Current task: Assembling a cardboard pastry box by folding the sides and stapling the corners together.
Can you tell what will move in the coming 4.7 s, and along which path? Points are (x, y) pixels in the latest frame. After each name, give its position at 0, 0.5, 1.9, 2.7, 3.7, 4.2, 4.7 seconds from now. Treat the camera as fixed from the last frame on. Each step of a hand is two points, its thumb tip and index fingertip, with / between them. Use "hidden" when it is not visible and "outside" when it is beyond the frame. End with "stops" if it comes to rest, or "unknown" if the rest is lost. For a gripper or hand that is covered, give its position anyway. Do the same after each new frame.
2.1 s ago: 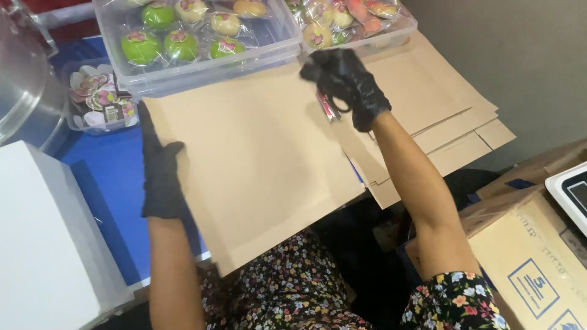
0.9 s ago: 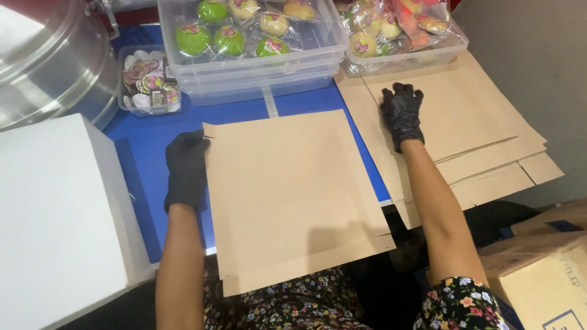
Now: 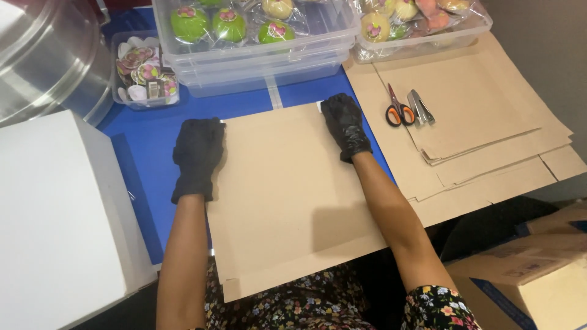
brown cardboard box sheet: (292, 195) (289, 199) (297, 207) (294, 214) (291, 213) (290, 201) (288, 206)
left hand: (217, 123)/(218, 125) (214, 131)/(212, 117) (235, 140)/(244, 142) (260, 140)/(268, 143) (222, 157)/(216, 138) (228, 133)/(228, 132) (242, 140)/(248, 131)
right hand: (321, 107)/(324, 104) (322, 112)/(318, 98) (316, 120)/(316, 117) (311, 123)/(303, 122) (311, 123)/(312, 115) (313, 117)/(317, 114) (295, 119)/(298, 117)

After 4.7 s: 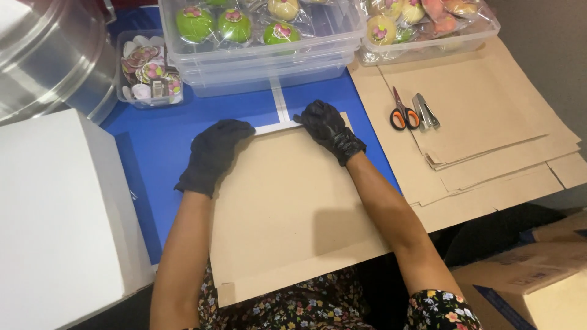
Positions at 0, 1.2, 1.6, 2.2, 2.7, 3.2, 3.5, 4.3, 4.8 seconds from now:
left hand: (244, 139)/(251, 130) (254, 151)/(258, 132) (260, 150)/(267, 132) (220, 142)/(214, 114) (219, 141)/(210, 118) (221, 136)/(220, 128) (219, 139)/(219, 133) (234, 136)/(233, 126) (236, 136)/(234, 129)
right hand: (298, 119)/(301, 117) (298, 123)/(291, 121) (284, 131)/(280, 129) (321, 121)/(314, 100) (323, 118)/(321, 104) (318, 117)/(320, 115) (319, 119)/(321, 112) (303, 122)/(301, 117) (284, 126)/(285, 122)

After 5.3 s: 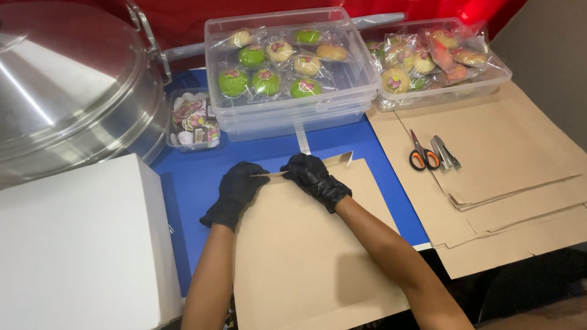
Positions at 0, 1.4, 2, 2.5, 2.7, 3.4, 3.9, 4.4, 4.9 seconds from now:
brown cardboard box sheet: (314, 253) (311, 246) (310, 246) (296, 234) (316, 241) (311, 251) (312, 247) (325, 249) (314, 250)
left hand: (268, 178)/(266, 172) (250, 179)/(249, 166) (247, 188)/(246, 172) (226, 192)/(224, 179) (245, 215)/(242, 208) (256, 169)/(255, 160) (251, 172)/(249, 166) (256, 183)/(256, 176) (250, 187)/(254, 179)
right hand: (282, 174)/(287, 171) (333, 158)/(334, 149) (334, 159)/(337, 148) (337, 176)/(348, 154) (334, 165)/(335, 146) (262, 185)/(268, 166) (253, 169)/(256, 165) (305, 172)/(308, 168) (320, 172)/(321, 170)

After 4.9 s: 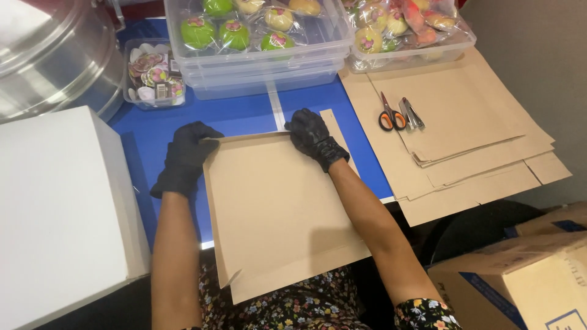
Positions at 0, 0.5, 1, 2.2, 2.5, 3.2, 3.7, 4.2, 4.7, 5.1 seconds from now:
brown cardboard box sheet: (284, 206) (271, 202) (268, 192) (267, 196) (267, 197) (264, 199) (264, 196) (280, 195) (285, 199) (284, 212)
left hand: (217, 143)/(222, 135) (202, 141)/(202, 130) (193, 138)/(194, 127) (192, 128)/(190, 124) (194, 127)/(190, 124) (190, 121)/(189, 121) (176, 123)/(178, 118) (210, 132)/(203, 134) (220, 160)/(223, 159) (210, 151)/(210, 130)
right hand: (290, 132)/(292, 129) (289, 126)/(290, 125) (317, 101)/(315, 92) (305, 111)/(302, 102) (304, 107)/(297, 96) (290, 114)/(288, 111) (294, 115)/(293, 110) (293, 110)/(290, 106) (245, 117)/(247, 107) (213, 156)/(212, 146)

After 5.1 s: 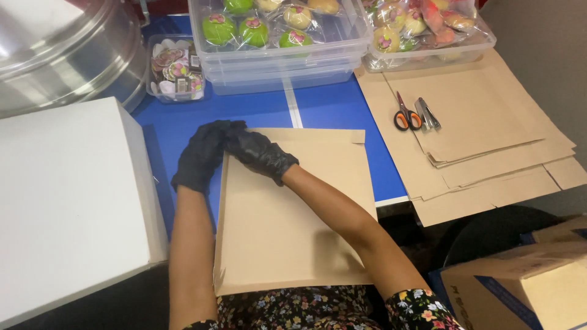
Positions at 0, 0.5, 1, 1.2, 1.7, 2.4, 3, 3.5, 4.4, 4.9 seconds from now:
brown cardboard box sheet: (295, 209) (306, 215) (306, 217) (306, 207) (310, 208) (302, 202) (297, 199) (297, 201) (294, 198) (295, 195)
left hand: (225, 146)/(226, 126) (243, 144)/(246, 125) (251, 141)/(254, 130) (242, 138)/(242, 133) (256, 137)/(249, 134) (245, 139)/(243, 130) (231, 134)/(233, 125) (231, 136)/(233, 126) (232, 133)/(229, 123) (221, 132)/(217, 127)
right hand: (229, 151)/(227, 141) (286, 134)/(280, 127) (280, 147)/(278, 134) (274, 136)/(277, 134) (289, 132)/(292, 134) (311, 130)/(313, 123) (337, 123)/(341, 118) (326, 124)/(334, 119) (330, 125)/(331, 110) (331, 124)/(331, 108)

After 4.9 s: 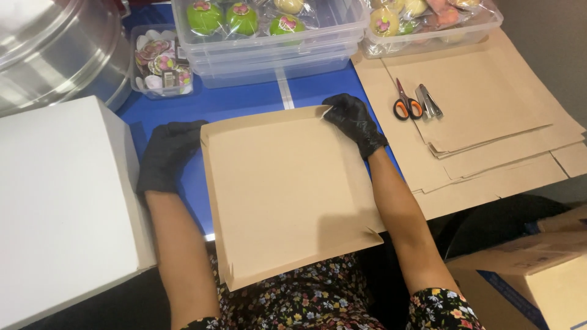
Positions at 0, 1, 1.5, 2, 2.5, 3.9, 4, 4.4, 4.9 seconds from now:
brown cardboard box sheet: (289, 192) (290, 197) (284, 165) (285, 166) (286, 176) (287, 180) (286, 180) (286, 184) (297, 206)
left hand: (208, 131)/(204, 125) (220, 139)/(214, 128) (203, 112)/(195, 101) (207, 117)/(201, 101) (203, 117)/(204, 102) (206, 125)/(210, 108) (205, 126)/(209, 108) (203, 123)/(199, 118) (237, 129)/(231, 122)
right hand: (324, 117)/(324, 99) (350, 104)/(348, 114) (322, 87)/(320, 82) (317, 83)/(329, 80) (327, 105)/(325, 97) (300, 107)/(293, 104) (305, 97)/(303, 98) (316, 114)/(311, 107) (320, 146)/(315, 135)

